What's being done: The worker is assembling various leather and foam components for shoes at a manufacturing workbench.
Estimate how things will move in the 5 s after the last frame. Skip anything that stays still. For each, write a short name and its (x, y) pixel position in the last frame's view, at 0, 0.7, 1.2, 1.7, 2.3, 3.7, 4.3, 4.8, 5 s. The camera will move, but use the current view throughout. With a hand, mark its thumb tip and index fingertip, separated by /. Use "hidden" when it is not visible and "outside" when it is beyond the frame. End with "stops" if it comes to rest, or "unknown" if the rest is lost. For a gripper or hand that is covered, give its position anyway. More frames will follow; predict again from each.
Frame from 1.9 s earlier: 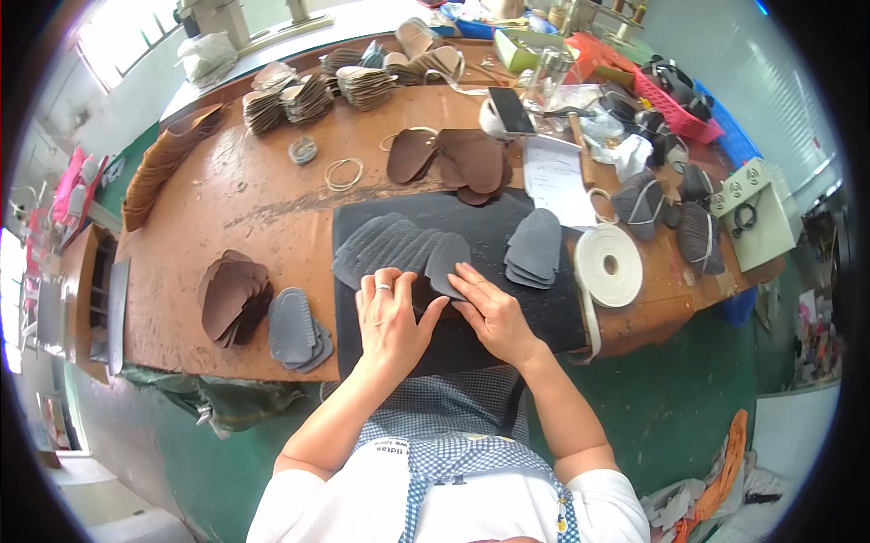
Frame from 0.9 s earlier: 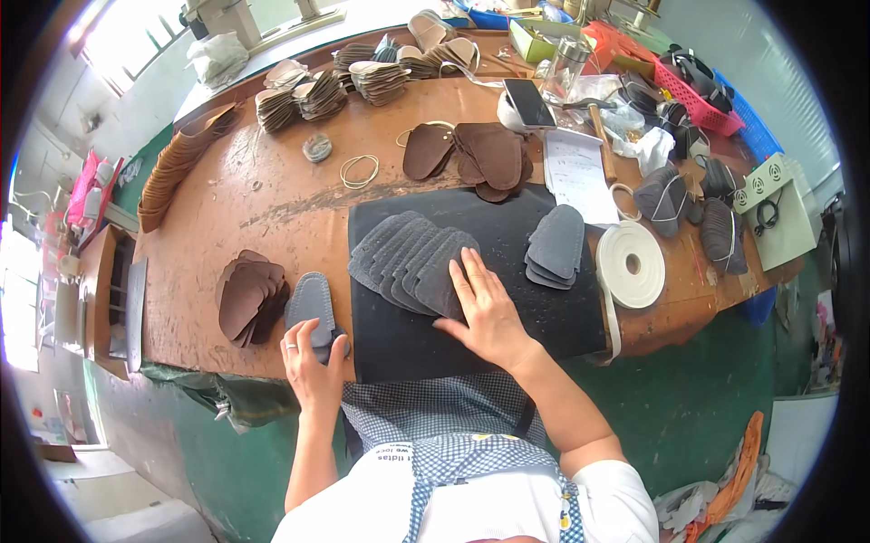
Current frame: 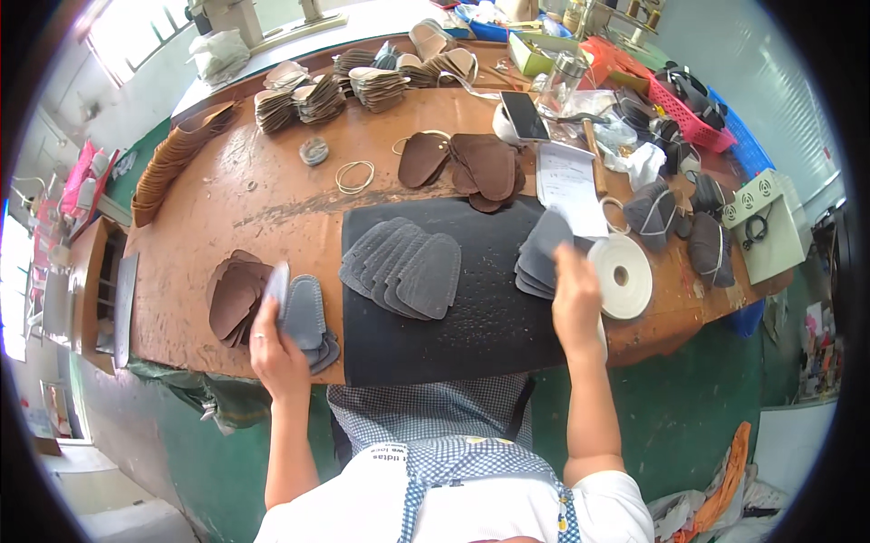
grey and brown leather piece: (276, 292) (283, 320) hidden hidden hidden hidden hidden hidden hidden
grey and brown leather piece: (430, 274) (436, 274) (583, 214) (546, 241) (546, 241) hidden hidden hidden hidden
grey and brown leather piece: hidden (424, 303) (299, 274) (290, 320) (290, 320) hidden hidden hidden hidden
grey and brown leather piece: hidden hidden (421, 274) (416, 268) (491, 261) (544, 236) hidden hidden hidden
grey and brown leather piece: hidden hidden hidden hidden (418, 284) (284, 317) stops
grey and brown leather piece: hidden hidden hidden hidden hidden (487, 249) (551, 241) stops
grey and brown leather piece: hidden hidden hidden hidden hidden (409, 269) (416, 281) (378, 313) (366, 313)
left hand: (279, 328)/(271, 301) (453, 312)/(434, 293) (286, 328)/(276, 313) (376, 316)/(366, 293) (425, 321)/(391, 284) (408, 297)/(388, 279) (403, 313)/(382, 293) (355, 336)/(327, 312) (357, 333)/(332, 312)
right hand: (563, 268)/(562, 245) (463, 314)/(458, 283) (596, 258)/(594, 233) (425, 311)/(420, 276) (519, 291)/(515, 267) (520, 272)/(517, 255) (451, 277)/(448, 254) (385, 295)/(401, 255) (385, 288)/(398, 255)

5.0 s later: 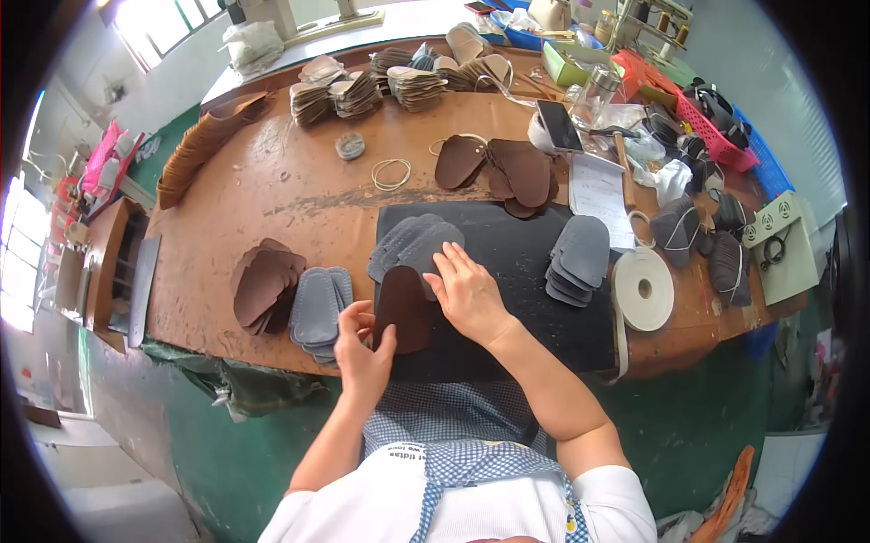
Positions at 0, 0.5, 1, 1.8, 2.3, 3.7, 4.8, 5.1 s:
grey and brown leather piece: (401, 308) (322, 308) hidden hidden hidden hidden hidden hidden
grey and brown leather piece: (439, 252) (441, 249) (598, 249) (591, 251) (591, 251) hidden hidden hidden
grey and brown leather piece: hidden (425, 279) (393, 260) (331, 299) (331, 299) hidden hidden hidden
grey and brown leather piece: hidden hidden (426, 247) (464, 267) (483, 273) (591, 251) stops
grey and brown leather piece: hidden hidden hidden (422, 254) (422, 254) (418, 248) (502, 282) (500, 278)
left hand: (391, 328)/(368, 304) (404, 313)/(383, 286) (381, 282)/(379, 271) (439, 299)/(429, 277) (454, 306)/(448, 285) (412, 271)/(385, 241) (498, 316)/(489, 291) (482, 315)/(480, 298)
right hand: (422, 285)/(437, 254) (444, 281)/(444, 267) (605, 281)/(602, 249) (459, 311)/(459, 280) (483, 309)/(482, 293) (558, 301)/(565, 279) (508, 323)/(511, 289) (506, 319)/(506, 291)

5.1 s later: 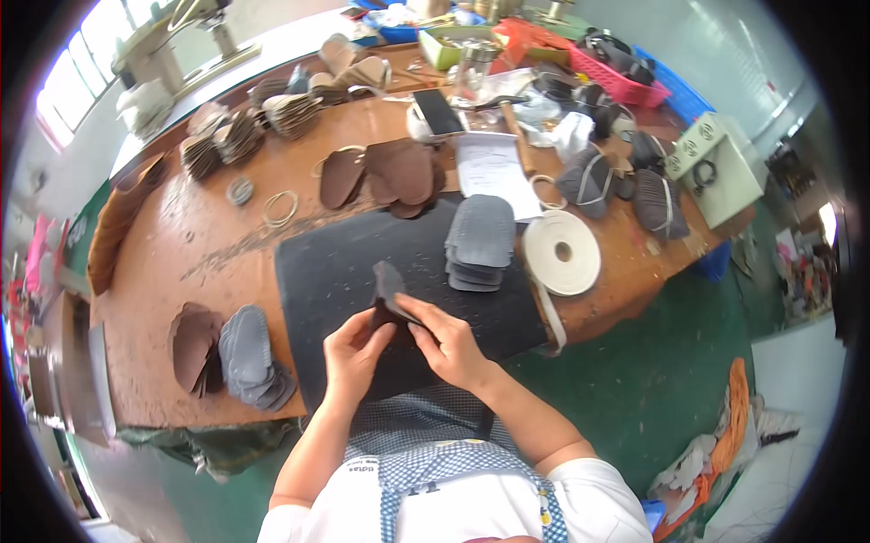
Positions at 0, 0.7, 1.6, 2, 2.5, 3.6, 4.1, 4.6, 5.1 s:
grey and brown leather piece: (391, 288) (487, 226) stops
grey and brown leather piece: (381, 312) (238, 340) (250, 338) (254, 338) (255, 338) stops
small bundle of grey pieces: hidden hidden hidden hidden hidden (479, 268) (425, 307) (421, 328) (419, 340)
rubber band: hidden hidden hidden hidden hidden (455, 274) (414, 327) (416, 353) (421, 358)
left hand: (390, 327)/(385, 310) (247, 376)/(236, 361) (245, 359)/(232, 352) (250, 360)/(233, 353) (246, 359)/(231, 350) (450, 316)/(453, 291) (403, 332)/(393, 319) (389, 333)/(391, 329) (383, 327)/(394, 330)
right hand: (414, 325)/(403, 298) (472, 271)/(468, 238) (462, 275)/(465, 239) (464, 275)/(467, 240) (596, 202)/(602, 193) (466, 296)/(467, 285) (416, 334)/(413, 324) (428, 312)/(433, 293) (429, 336)/(420, 334)

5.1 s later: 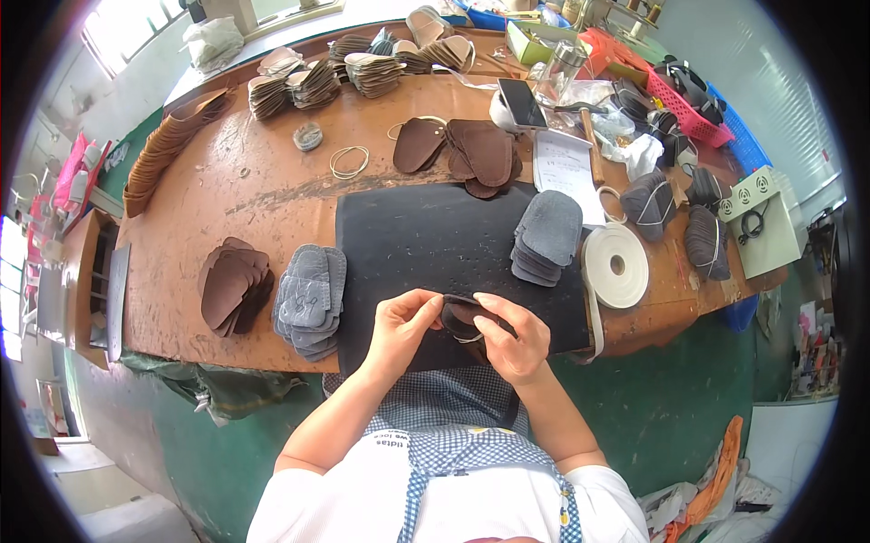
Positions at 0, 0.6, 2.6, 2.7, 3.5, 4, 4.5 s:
stack of grey leather pieces: (546, 239) (546, 239) (546, 239) (543, 239) (525, 252) (522, 253) (529, 258)
small bundle of grey pieces: (469, 320) (476, 323) (463, 248) stops
rubber band: (469, 338) (479, 337) (422, 218) stops
left hand: (439, 299)/(447, 305) (460, 342)/(459, 330) (415, 278)/(399, 238) (373, 294)/(352, 257) (446, 296)/(445, 265) (509, 246)/(489, 207) (463, 281)/(460, 251)
right hand: (484, 317)/(480, 313) (468, 295)/(470, 285) (576, 235)/(587, 227) (556, 232)/(576, 229) (515, 270)/(542, 230) (590, 238)/(592, 233) (612, 200)/(614, 201)

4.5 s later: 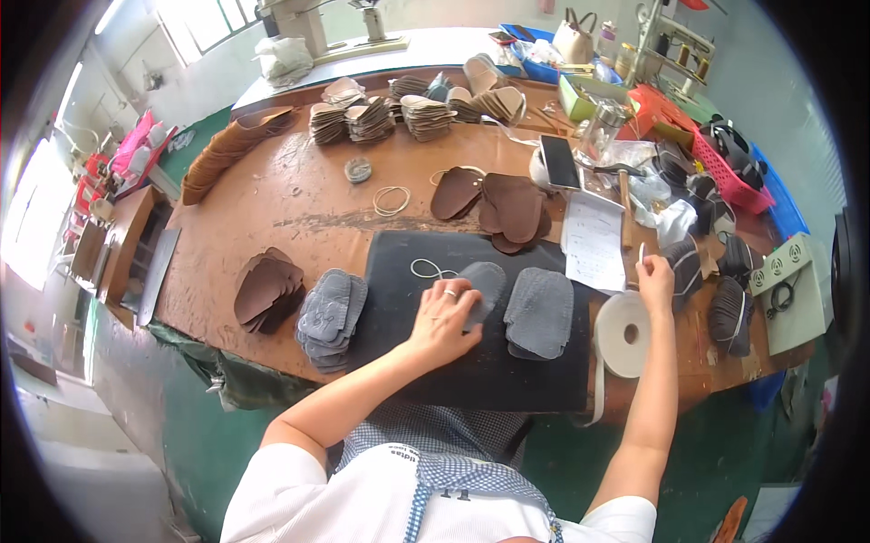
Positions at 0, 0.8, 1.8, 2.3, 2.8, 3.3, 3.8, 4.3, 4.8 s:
small bundle of grey pieces: (477, 292) (444, 262) stops
thin white tape ring: (642, 257) (587, 377) (601, 411) (584, 407) (593, 409) (529, 383) (503, 405) (500, 413) (547, 461)
grey and brown leather piece: hidden hidden (538, 311) (541, 312) (551, 316) (478, 387) (461, 386) (463, 393) (403, 296)
left hand: (476, 326)/(476, 298) (537, 375)/(540, 362) (535, 307)/(527, 272) (538, 303)/(528, 272) (544, 309)/(543, 286) (475, 350)/(480, 348) (458, 346)/(466, 352) (465, 354)/(468, 358) (372, 248)/(379, 251)
right hand: (638, 263)/(641, 264) (563, 368)/(571, 364) (568, 377)/(572, 372) (543, 374)/(542, 367) (550, 375)/(555, 370) (498, 351)/(498, 339) (477, 374)/(472, 353) (469, 378)/(470, 376) (497, 448)/(504, 444)

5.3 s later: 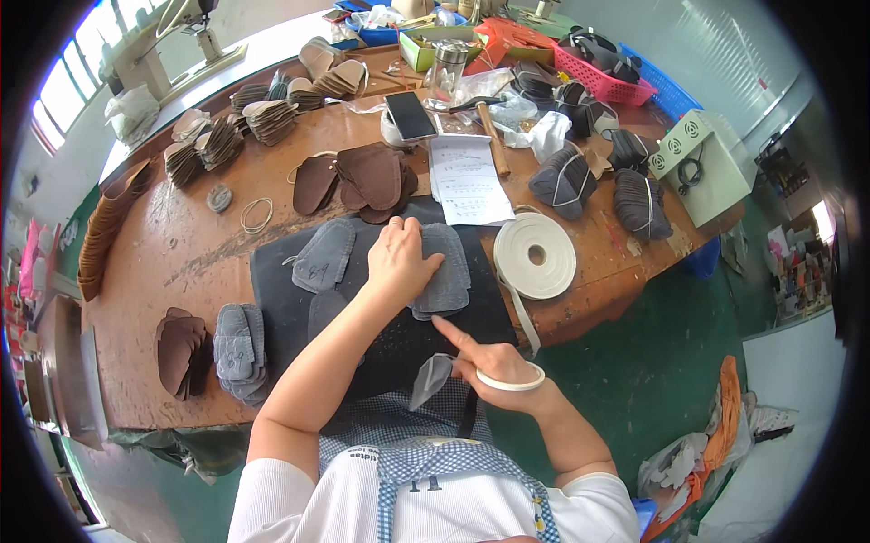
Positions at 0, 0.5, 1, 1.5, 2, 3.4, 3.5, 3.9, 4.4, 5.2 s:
thin white tape ring: (511, 377) (490, 348) (465, 344) (429, 366) (440, 379) (507, 351) (493, 347) (454, 366) (464, 384) (502, 373)
grey and brown leather piece: (440, 267) (422, 335) (414, 352) (375, 357) (382, 373) (328, 318) (328, 318) (328, 318) (328, 318) hidden
grey and brown leather piece: hidden hidden hidden hidden (435, 261) (430, 284) (419, 309) (399, 357) (387, 336) (324, 316)
clear plastic film: (430, 380) (444, 356) (423, 374) (382, 377) (397, 387) (423, 354) (415, 365) (407, 392) (398, 396) (410, 385)
left hand: (441, 260)/(415, 231) (421, 313)/(420, 296) (392, 318)/(394, 319) (352, 314)/(361, 317) (372, 322)/(380, 324) (419, 278)/(408, 255) (409, 301)/(407, 287) (371, 314)/(383, 314) (377, 316)/(385, 314) (447, 258)/(424, 225)
right hand: (464, 362)/(440, 328) (445, 306)/(440, 292) (413, 317)/(406, 303) (379, 339)/(371, 320) (385, 354)/(388, 352) (463, 302)/(467, 296) (449, 302)/(447, 289) (405, 339)/(398, 326) (411, 364)/(419, 367) (450, 357)/(430, 334)

